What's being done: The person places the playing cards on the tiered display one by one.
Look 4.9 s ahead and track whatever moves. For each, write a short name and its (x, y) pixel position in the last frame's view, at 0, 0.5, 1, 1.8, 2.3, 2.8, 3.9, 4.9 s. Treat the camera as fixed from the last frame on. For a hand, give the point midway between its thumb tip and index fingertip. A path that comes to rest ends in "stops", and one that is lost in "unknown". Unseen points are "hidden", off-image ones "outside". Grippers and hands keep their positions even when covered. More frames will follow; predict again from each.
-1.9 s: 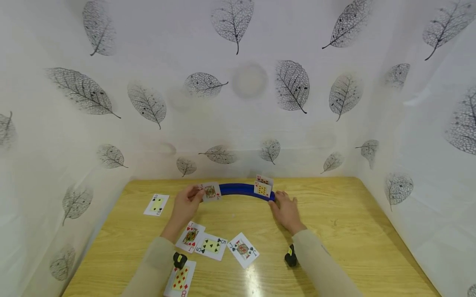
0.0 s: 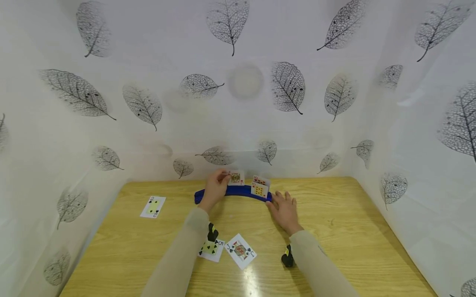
left hand: (230, 175) (234, 176) (234, 177) (237, 178) (236, 177) (227, 179) (193, 210) (183, 236)

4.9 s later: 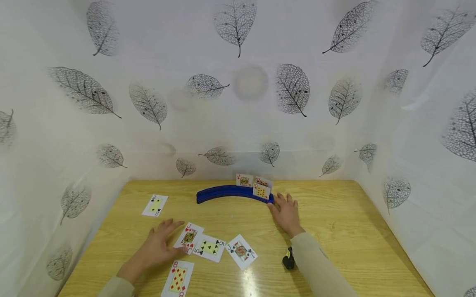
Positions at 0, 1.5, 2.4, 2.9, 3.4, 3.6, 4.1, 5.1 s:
jack of hearts card: (189, 238) (190, 237) (187, 234) (186, 233) (190, 221) (195, 217) (211, 206) (229, 193)
left hand: (185, 235) (189, 237) (187, 233) (183, 223) (187, 213) (192, 209) (205, 203) (222, 191)

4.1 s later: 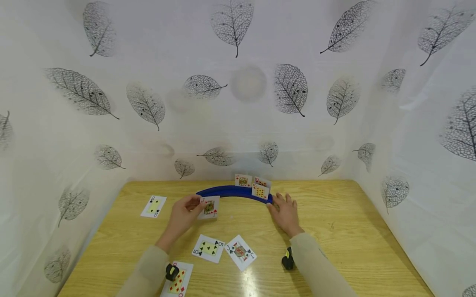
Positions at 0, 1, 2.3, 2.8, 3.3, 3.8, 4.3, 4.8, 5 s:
jack of hearts card: (209, 207) (228, 194) (240, 187) stops
left hand: (204, 203) (221, 191) (234, 183) stops

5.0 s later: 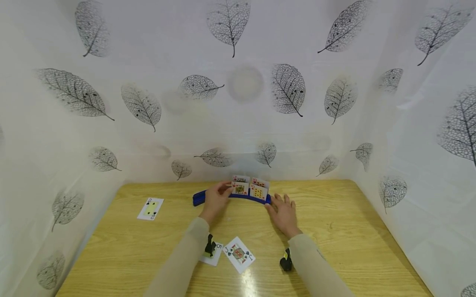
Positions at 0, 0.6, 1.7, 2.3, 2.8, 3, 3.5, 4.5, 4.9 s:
left hand: (232, 185) (220, 194) (156, 205) (151, 206) (151, 206) (153, 208) (155, 209) (153, 208) (150, 205)

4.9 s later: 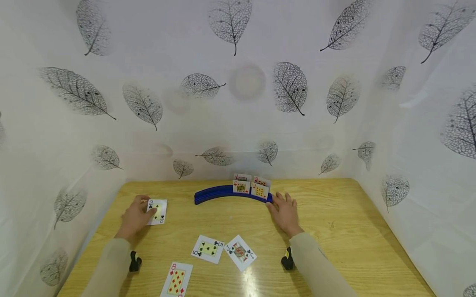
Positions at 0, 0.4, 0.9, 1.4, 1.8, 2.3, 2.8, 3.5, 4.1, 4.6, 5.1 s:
two of spades card: (156, 211) (159, 209) (168, 201) (179, 195) (189, 190) (197, 186) (207, 180) (214, 179) (219, 178) stops
left hand: (151, 204) (155, 200) (162, 193) (174, 189) (182, 185) (190, 181) (201, 175) (209, 175) (213, 176) stops

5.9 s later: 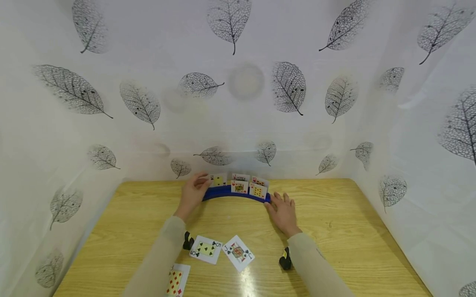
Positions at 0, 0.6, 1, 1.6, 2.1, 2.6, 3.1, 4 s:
left hand: (209, 178) (197, 192) (189, 208) (180, 234) (173, 263) (170, 273) stops

